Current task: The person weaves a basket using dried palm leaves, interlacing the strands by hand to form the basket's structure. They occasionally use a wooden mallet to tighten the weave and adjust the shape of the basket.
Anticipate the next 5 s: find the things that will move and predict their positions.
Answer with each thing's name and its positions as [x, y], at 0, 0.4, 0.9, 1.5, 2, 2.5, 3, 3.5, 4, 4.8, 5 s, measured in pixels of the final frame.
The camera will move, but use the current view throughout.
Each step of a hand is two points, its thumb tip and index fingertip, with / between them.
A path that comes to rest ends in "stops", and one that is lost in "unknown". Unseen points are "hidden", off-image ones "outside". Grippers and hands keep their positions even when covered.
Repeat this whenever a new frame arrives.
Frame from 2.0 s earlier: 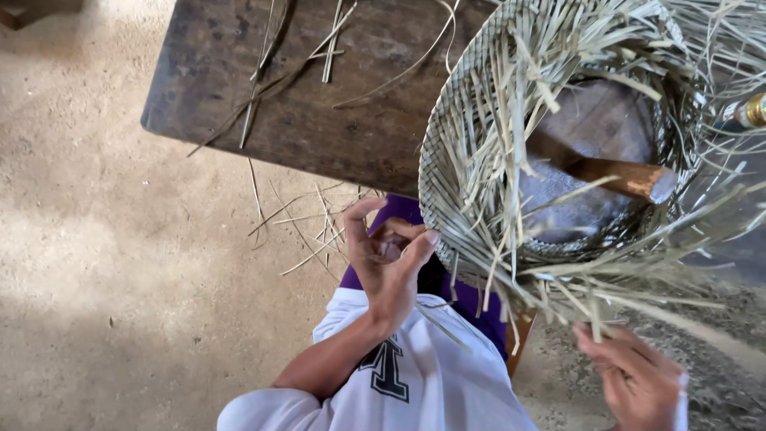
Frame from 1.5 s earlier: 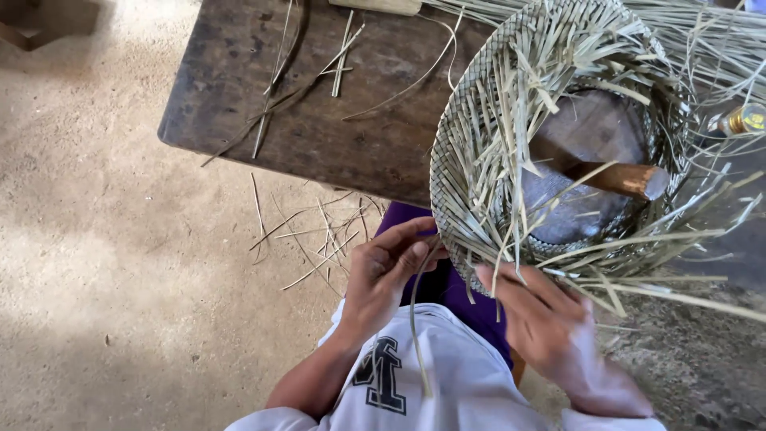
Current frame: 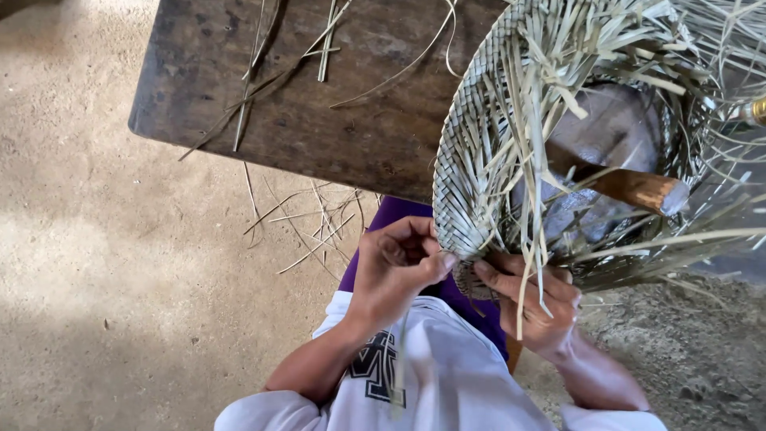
dried palm leaf weaving strand: [403, 329] [406, 324] [397, 331] [398, 327] [401, 306] [402, 289] [414, 224] [425, 246] [422, 241] [430, 239] [431, 240]
left hand: [452, 258]/[444, 245] [445, 265]/[445, 235] [441, 266]/[444, 238] [441, 265]/[445, 241] [419, 287]/[426, 285] [333, 335]/[354, 336] [437, 250]/[437, 251] [435, 255]/[426, 237] [426, 254]/[414, 244] [438, 248]/[417, 236] [438, 250]/[409, 238]
right hand: [503, 271]/[484, 270] [485, 274]/[474, 268] [510, 274]/[473, 264] [478, 274]/[468, 265] [478, 276]/[473, 258] [479, 271]/[475, 256] [478, 272]/[472, 258] [481, 270]/[468, 257] [476, 272]/[469, 259] [485, 269]/[470, 259] [499, 269]/[469, 259]

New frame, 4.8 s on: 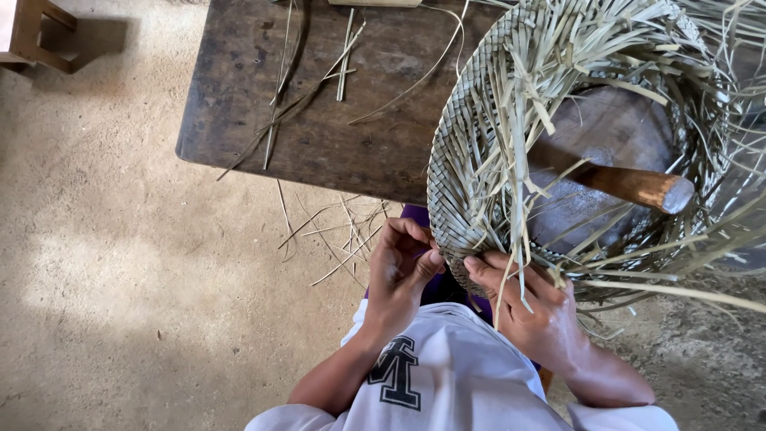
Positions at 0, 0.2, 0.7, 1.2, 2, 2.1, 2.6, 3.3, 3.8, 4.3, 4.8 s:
woven palm leaf basket: [578, 139] [579, 139] [578, 139] [578, 138] [577, 141] [577, 140] [579, 140] [582, 141] [564, 152] [559, 148] [546, 147]
left hand: [439, 253]/[419, 242] [438, 254]/[411, 244] [435, 254]/[400, 251] [424, 267]/[403, 253] [433, 249]/[400, 255] [433, 247]/[398, 256] [437, 246]/[397, 216] [462, 268]/[422, 187] [449, 265]/[406, 188] [443, 257]/[446, 241] [436, 255]/[436, 270]
right hand: [488, 273]/[471, 263] [503, 272]/[470, 262] [495, 271]/[467, 260] [501, 269]/[472, 263] [491, 271]/[469, 263] [493, 270]/[468, 262] [486, 278]/[472, 263] [519, 293]/[459, 258] [650, 363]/[601, 328] [543, 318]/[525, 311] [507, 281]/[467, 269]

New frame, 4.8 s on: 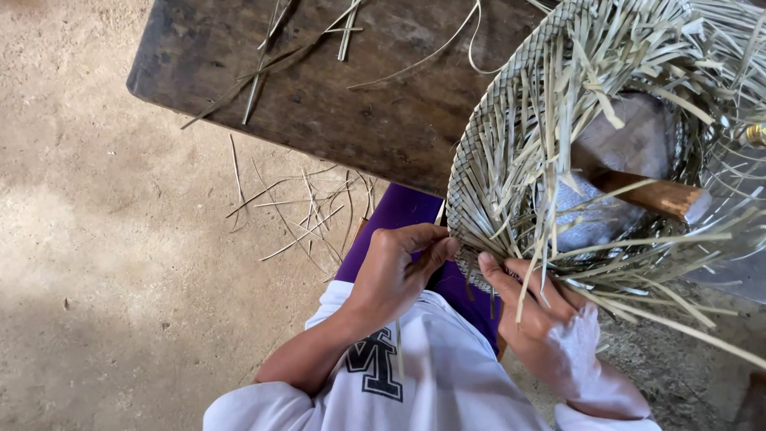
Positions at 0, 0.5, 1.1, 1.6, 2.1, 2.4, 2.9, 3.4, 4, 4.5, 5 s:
woven palm leaf basket: [589, 144] [593, 143] [594, 139] [589, 137] [582, 139] [582, 142] [587, 144] [584, 144] [581, 145] [592, 158] [591, 160]
left hand: [458, 243]/[452, 258] [465, 250]/[451, 267] [470, 255]/[464, 262] [454, 247]/[461, 251] [449, 247]/[451, 262] [444, 248]/[449, 248] [444, 243]/[449, 265] [444, 249]/[452, 266] [440, 258]/[445, 262] [436, 318]/[436, 318] [419, 267]/[422, 270]
right hand: [518, 274]/[483, 259] [517, 272]/[484, 259] [499, 269]/[483, 263] [514, 274]/[478, 255] [486, 274]/[468, 257] [503, 284]/[463, 257] [495, 272]/[467, 256] [490, 269]/[468, 263] [479, 270]/[466, 257] stops

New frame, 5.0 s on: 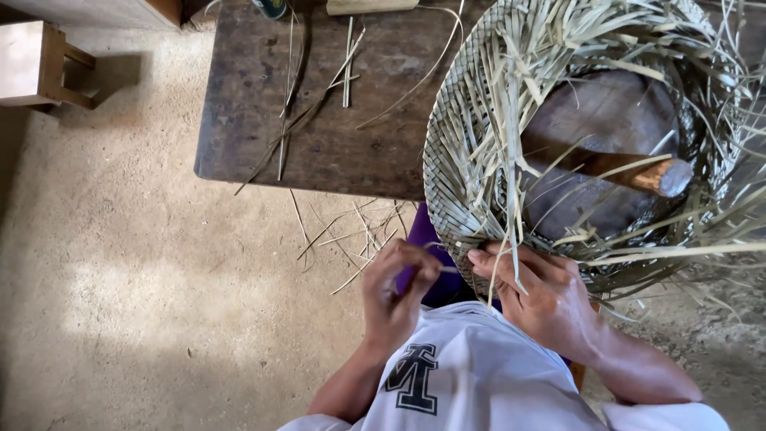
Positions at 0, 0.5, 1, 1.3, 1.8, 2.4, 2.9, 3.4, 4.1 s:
woven palm leaf basket: [582, 136] [581, 134] [578, 132] [586, 133] [582, 136] [573, 128] [579, 152] [541, 149] hidden
left hand: [429, 273]/[432, 276] [427, 250]/[433, 244] [447, 237]/[429, 252] [446, 249]/[435, 257] [449, 259]/[411, 213] [441, 247]/[396, 240] [441, 241]/[405, 243] [441, 241]/[433, 208] unknown
right hand: [497, 270]/[473, 256] [503, 267]/[473, 257] [494, 270]/[476, 258] [520, 286]/[472, 249] [503, 286]/[469, 255] [561, 297]/[511, 273] [618, 348]/[616, 346] outside outside

